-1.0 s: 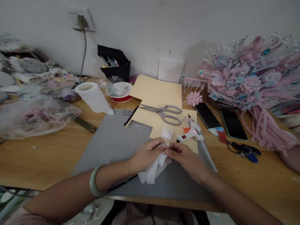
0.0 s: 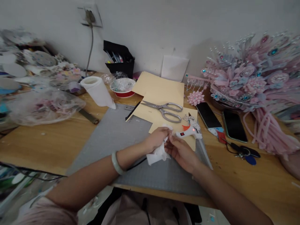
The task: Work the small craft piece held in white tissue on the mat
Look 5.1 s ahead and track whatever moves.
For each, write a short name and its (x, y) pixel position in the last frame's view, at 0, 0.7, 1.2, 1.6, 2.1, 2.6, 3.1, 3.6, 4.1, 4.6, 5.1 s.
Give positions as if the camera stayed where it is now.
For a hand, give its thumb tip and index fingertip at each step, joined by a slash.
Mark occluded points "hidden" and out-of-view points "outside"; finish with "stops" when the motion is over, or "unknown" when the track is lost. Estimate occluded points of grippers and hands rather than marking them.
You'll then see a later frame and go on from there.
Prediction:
right hand: (170, 135)/(167, 139) (172, 136)/(171, 141) (168, 137)/(166, 139) (172, 134)/(169, 139) (173, 135)/(171, 139) (173, 135)/(171, 139) (170, 137)/(168, 138) (171, 138)/(171, 141) (174, 132)/(175, 141) (173, 133)/(172, 140) (177, 136)/(176, 142)

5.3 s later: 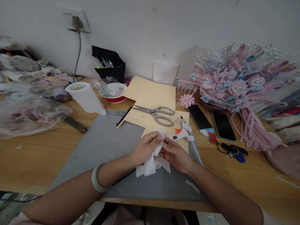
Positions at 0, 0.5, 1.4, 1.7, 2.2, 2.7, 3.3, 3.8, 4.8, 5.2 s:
right hand: (163, 144)/(160, 142) (164, 147)/(161, 148) (162, 144)/(160, 145) (163, 144)/(162, 148) (162, 140)/(161, 145) (163, 141)/(161, 144) (165, 145)/(163, 148) (164, 142)/(163, 143) (169, 136)/(167, 142) (164, 142)/(161, 145)

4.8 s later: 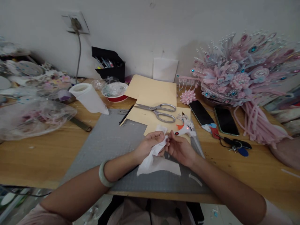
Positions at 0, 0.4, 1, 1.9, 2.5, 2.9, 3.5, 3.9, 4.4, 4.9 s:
right hand: (171, 131)/(169, 138) (166, 138)/(164, 140) (166, 139)/(165, 142) (170, 137)/(169, 142) (164, 142)/(164, 142) (165, 141)/(163, 141) (168, 138)/(167, 144) (165, 140)/(163, 142) (163, 141)/(164, 141) (170, 140)/(167, 142)

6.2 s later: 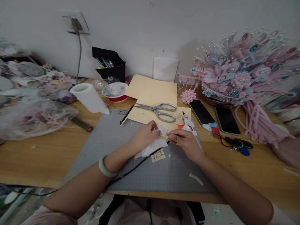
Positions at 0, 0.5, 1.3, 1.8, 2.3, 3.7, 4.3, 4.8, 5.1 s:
left hand: (160, 132)/(157, 131) (158, 134)/(157, 127) (159, 137)/(161, 134) (160, 137)/(161, 134) (158, 137)/(161, 135) (162, 129)/(161, 127) (162, 127)/(165, 127) (161, 138)/(162, 138) (160, 130)/(162, 134)
right hand: (169, 136)/(168, 136) (167, 138)/(161, 140) (168, 136)/(166, 135) (166, 138)/(164, 135) (165, 142)/(163, 138) (163, 146)/(163, 146) (175, 136)/(175, 137) (175, 134)/(176, 131) (178, 128)/(177, 125)

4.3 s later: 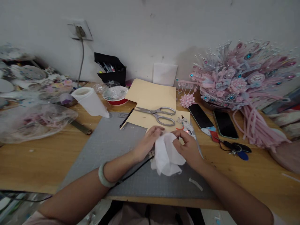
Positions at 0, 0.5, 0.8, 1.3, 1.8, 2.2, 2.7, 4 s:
left hand: (161, 131)/(164, 131) (161, 142)/(161, 142) (159, 134)/(162, 138) (169, 140)/(165, 141) (157, 134)/(156, 132) (160, 131)/(159, 134) (162, 130)/(160, 138) (164, 134)/(162, 136)
right hand: (175, 140)/(174, 141) (174, 138)/(175, 135) (177, 132)/(177, 129) (182, 128)/(182, 129) (174, 137)/(174, 136) (169, 142)/(168, 142) (166, 147)/(166, 156) (165, 149)/(165, 149)

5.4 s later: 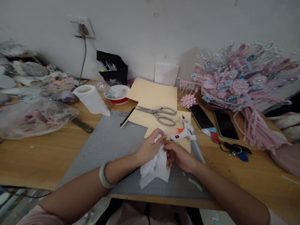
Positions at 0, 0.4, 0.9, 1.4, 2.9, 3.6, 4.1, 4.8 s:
right hand: (164, 148)/(164, 150) (165, 151)/(164, 151) (167, 152)/(165, 152) (164, 152)/(162, 151) (167, 155)/(166, 154) (168, 154)/(170, 155) (163, 147)/(163, 150) (167, 153)/(166, 153)

